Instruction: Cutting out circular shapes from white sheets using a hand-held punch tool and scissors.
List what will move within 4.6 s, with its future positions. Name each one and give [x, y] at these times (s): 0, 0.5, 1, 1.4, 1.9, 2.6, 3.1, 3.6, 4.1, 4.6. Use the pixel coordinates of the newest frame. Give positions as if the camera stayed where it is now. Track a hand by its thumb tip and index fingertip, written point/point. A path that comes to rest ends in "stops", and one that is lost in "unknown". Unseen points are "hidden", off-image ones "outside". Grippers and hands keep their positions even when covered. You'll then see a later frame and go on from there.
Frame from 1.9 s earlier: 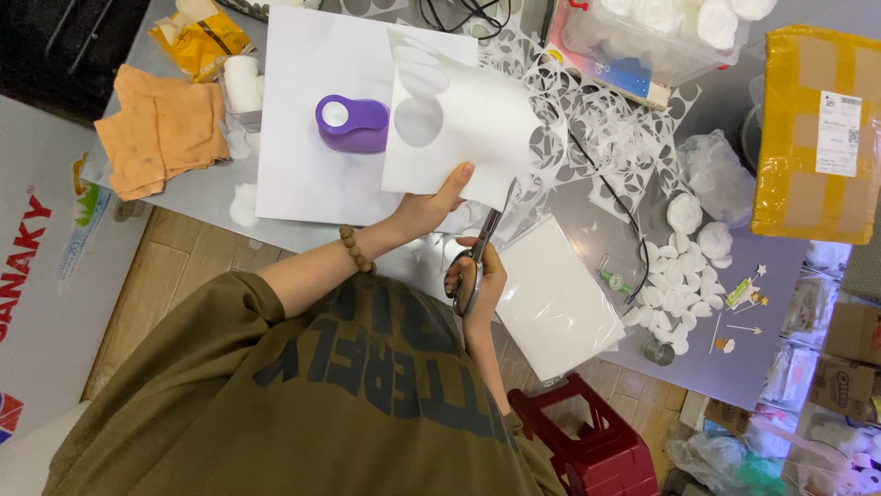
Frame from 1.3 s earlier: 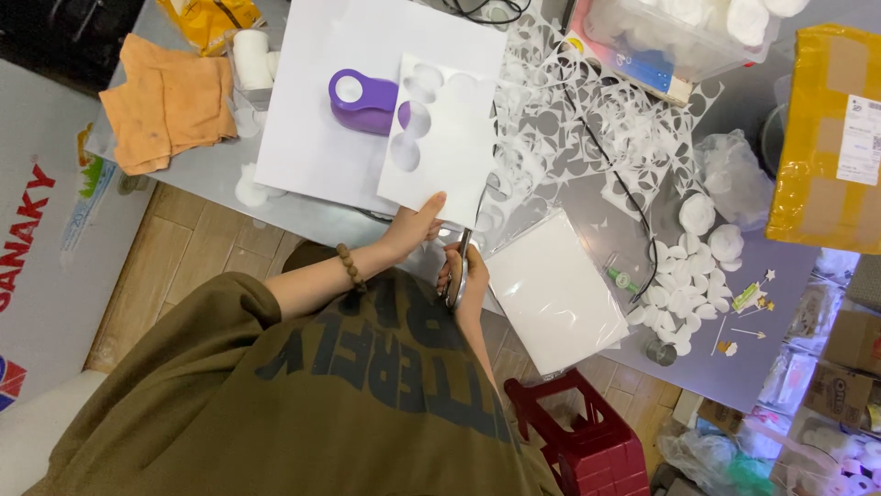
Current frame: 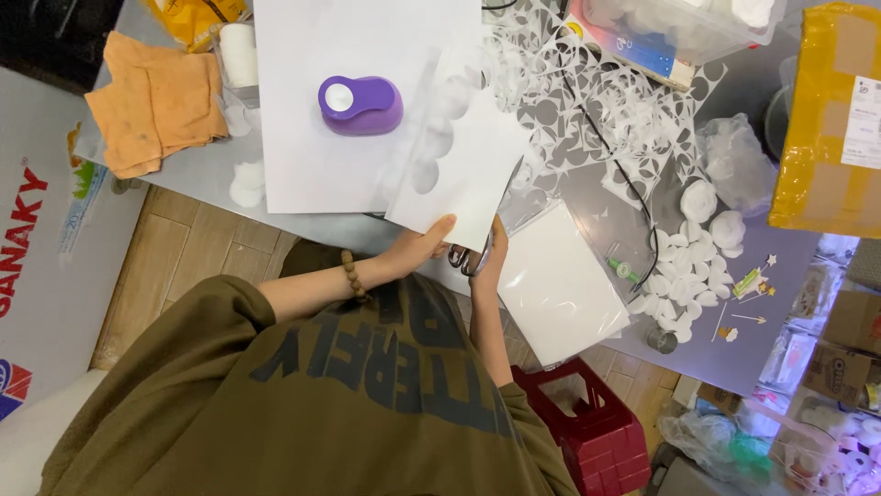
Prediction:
metal scissors: [476, 256] [499, 235] [546, 224] [578, 230] [555, 228] [498, 234] [512, 237] [507, 254] [525, 215] [522, 251]
white sheet with punched holes: [461, 163] [468, 170] [485, 183] [480, 191] [485, 133] [452, 97] [469, 116] [465, 134] [439, 121] [454, 124]
left hand: [452, 218]/[448, 238] [457, 225]/[448, 246] [454, 230]/[453, 242] [415, 182]/[418, 196] [492, 185]/[497, 200] [475, 152]/[499, 180] [486, 175]/[501, 203] [484, 190]/[482, 222] [463, 177]/[468, 192] [442, 179]/[438, 182]
right hand: [474, 224]/[473, 210] [492, 212]/[493, 195] [563, 214]/[542, 202] [533, 219]/[555, 217] [525, 206]/[545, 213] [481, 266]/[472, 225] [488, 247]/[483, 220] [495, 224]/[491, 217] [512, 225]/[509, 218] [519, 288]/[498, 245]

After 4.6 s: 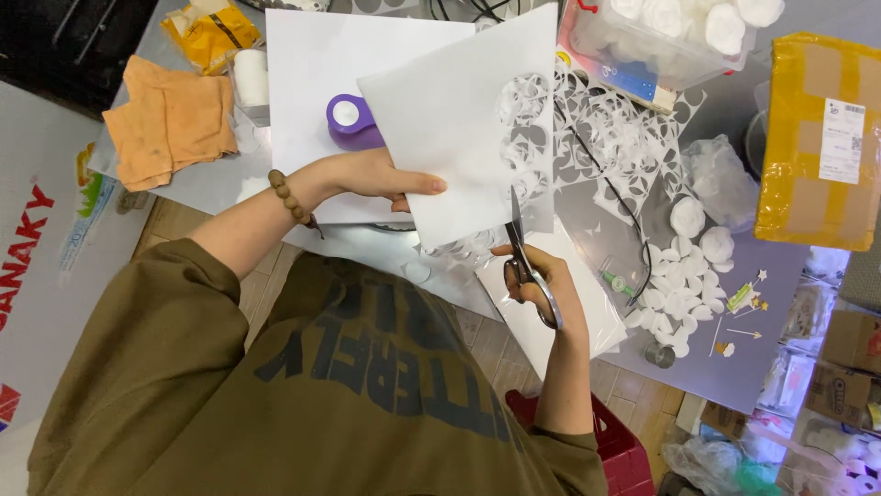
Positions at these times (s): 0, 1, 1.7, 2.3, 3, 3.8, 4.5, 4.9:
metal scissors: [520, 256] [512, 245] [499, 261] [501, 227] [601, 206] [545, 202] [527, 223] [630, 274]
white sheet with punched holes: [454, 138] [463, 158] [461, 176] [458, 192] [449, 227] [444, 251] [438, 246] [437, 217]
left hand: [443, 188]/[439, 192] [444, 210]/[430, 217] [441, 223]/[432, 229] [437, 233]/[432, 238] [419, 268]/[390, 266] [503, 218]/[484, 194] [491, 204]/[476, 188] [480, 165]/[471, 157]
right hand: [519, 290]/[496, 254] [499, 287]/[486, 245] [477, 249]/[476, 232] [478, 244]/[479, 227] [544, 209]/[573, 200] [506, 216]/[526, 187] [497, 223]/[518, 188] [588, 268]/[601, 238]

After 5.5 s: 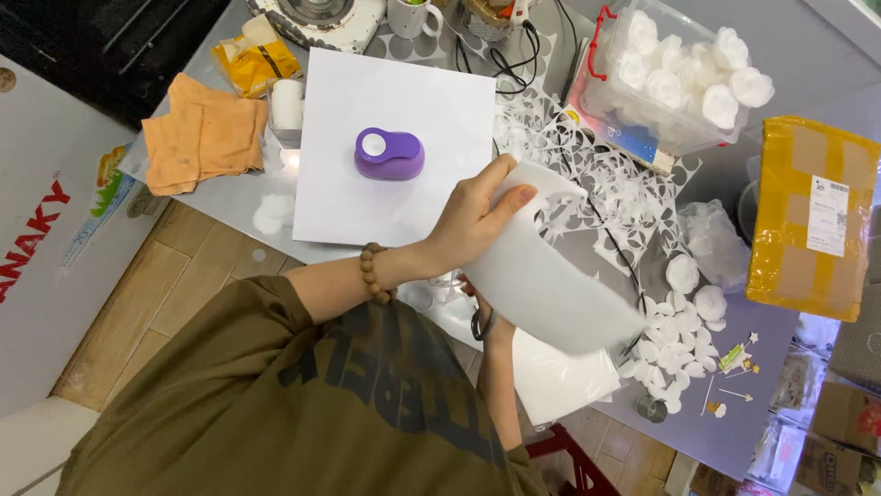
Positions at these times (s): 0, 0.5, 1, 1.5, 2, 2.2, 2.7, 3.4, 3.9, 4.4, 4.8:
metal scissors: [482, 320] [471, 304] [471, 302] [533, 263] [530, 270] [528, 273] [524, 282] stops
white sheet with punched holes: [537, 276] [532, 269] [525, 267] [418, 181] [508, 277] [556, 298] [565, 357] [511, 233] [542, 255] [531, 248] [524, 249]
purple circle punch: [390, 154] [390, 154] [390, 154] [390, 154] [390, 154] [390, 154] [390, 154] [380, 152] [353, 133] [340, 130] [374, 116]
perforated white scrap strip: [440, 293] [440, 293] [440, 293] [440, 293] [435, 251] [434, 242] [604, 187] hidden hidden hidden hidden
left hand: [533, 192]/[529, 181] [531, 200]/[514, 195] [539, 209]/[528, 200] [415, 141]/[401, 144] [445, 229]/[436, 213] [431, 228]/[425, 212] [593, 185]/[595, 173] [381, 156]/[371, 129] [333, 114]/[339, 123] [316, 113]/[322, 123] [369, 106]/[356, 94]
right hand: [465, 293]/[471, 282] [468, 279]/[475, 266] [498, 265]/[506, 252] [527, 278]/[543, 271] [483, 292]/[491, 272] [527, 299]/[542, 284] [540, 358]/[563, 354] [490, 239]/[489, 232] [518, 262]/[517, 258] [508, 256]/[512, 250] [503, 258]/[508, 251]

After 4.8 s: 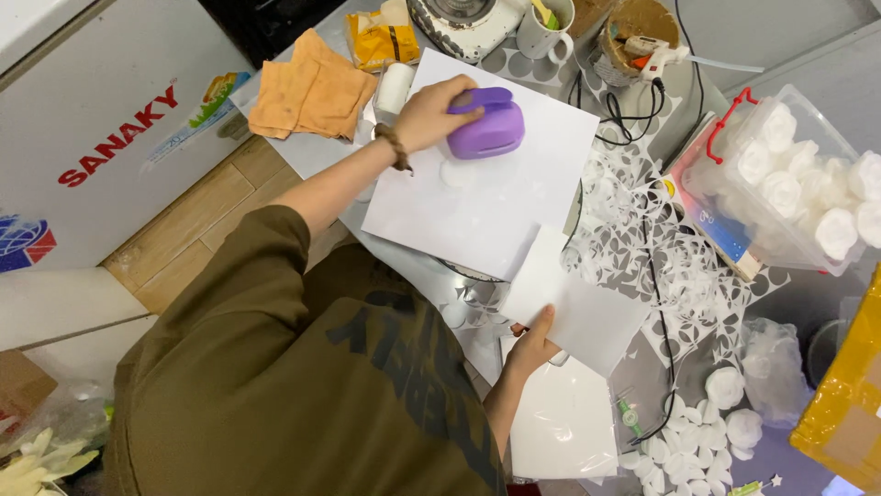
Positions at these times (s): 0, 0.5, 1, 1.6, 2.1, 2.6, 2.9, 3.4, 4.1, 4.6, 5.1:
white sheet with punched holes: [575, 306] [574, 286] [575, 260] [586, 282] [583, 277] [582, 275] [578, 272] [575, 271] stops
purple circle punch: [485, 124] [535, 130] stops
small white paper circles: [457, 172] [461, 164] [473, 180] [396, 82] hidden hidden hidden hidden hidden hidden hidden
left hand: [483, 112]/[476, 95] [470, 175]/[468, 151] [465, 211]/[465, 170] [394, 95]/[403, 88] [426, 110]/[429, 111] [411, 114]/[424, 105] [411, 110]/[423, 103] [402, 111]/[415, 103] [406, 98]/[417, 87] [396, 107]/[415, 96] [405, 107]/[409, 98]
right hand: [551, 307]/[558, 300] [547, 286]/[555, 278] [547, 255]/[544, 252] [558, 270]/[568, 272] [557, 267]/[567, 273] [555, 264]/[567, 272] [551, 262]/[559, 266] [548, 261]/[558, 264] stops

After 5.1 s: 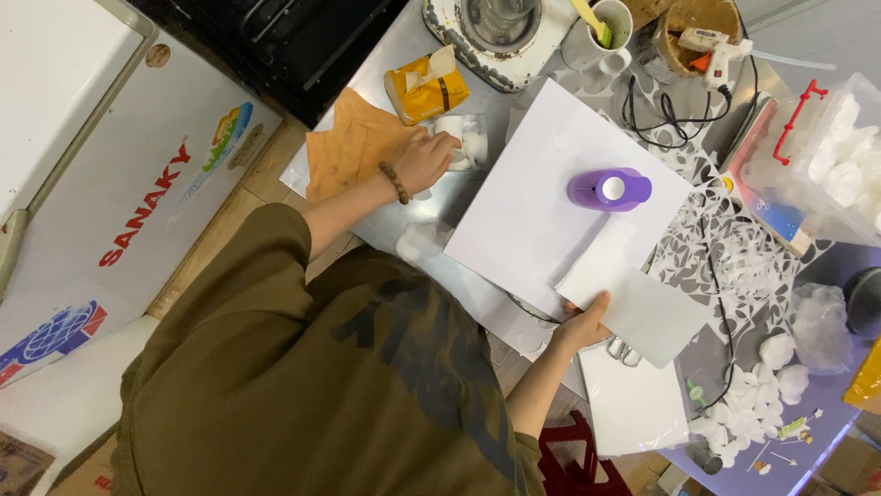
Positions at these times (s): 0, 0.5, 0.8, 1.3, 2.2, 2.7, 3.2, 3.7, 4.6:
large white paper disc: hidden hidden [469, 154] [509, 178] [488, 138] [468, 140] hidden hidden hidden
left hand: [450, 157]/[455, 147] [462, 161]/[469, 150] [466, 152]/[477, 143] [510, 174]/[518, 147] [486, 132]/[493, 112] [459, 145]/[479, 121] [455, 162]/[472, 157] [456, 153]/[475, 141] [461, 166]/[481, 159]

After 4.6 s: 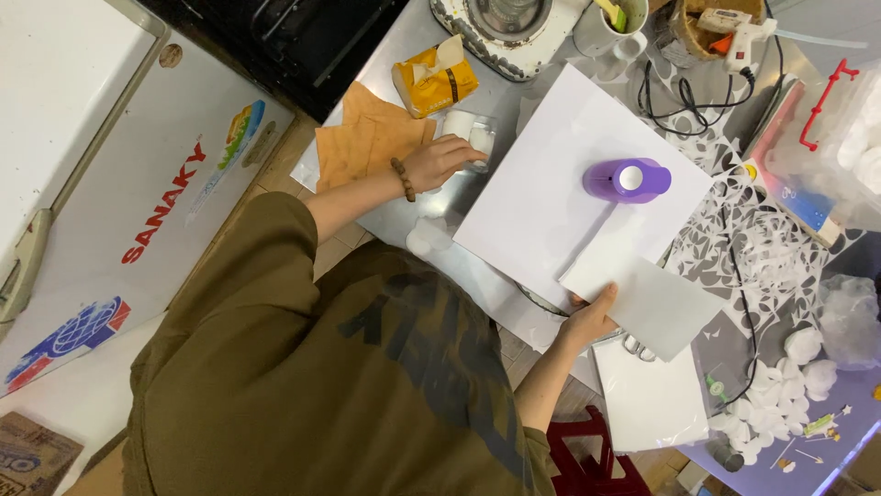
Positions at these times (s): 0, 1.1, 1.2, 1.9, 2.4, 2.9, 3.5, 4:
large white paper disc: hidden hidden hidden [464, 165] [465, 136] [466, 113] [481, 152] [474, 144]
left hand: [463, 164]/[483, 156] [467, 172]/[468, 158] [468, 173]/[467, 159] [463, 180]/[463, 162] [470, 141]/[472, 134] [461, 124]/[466, 105] [473, 153]/[481, 146] [475, 153]/[477, 138]

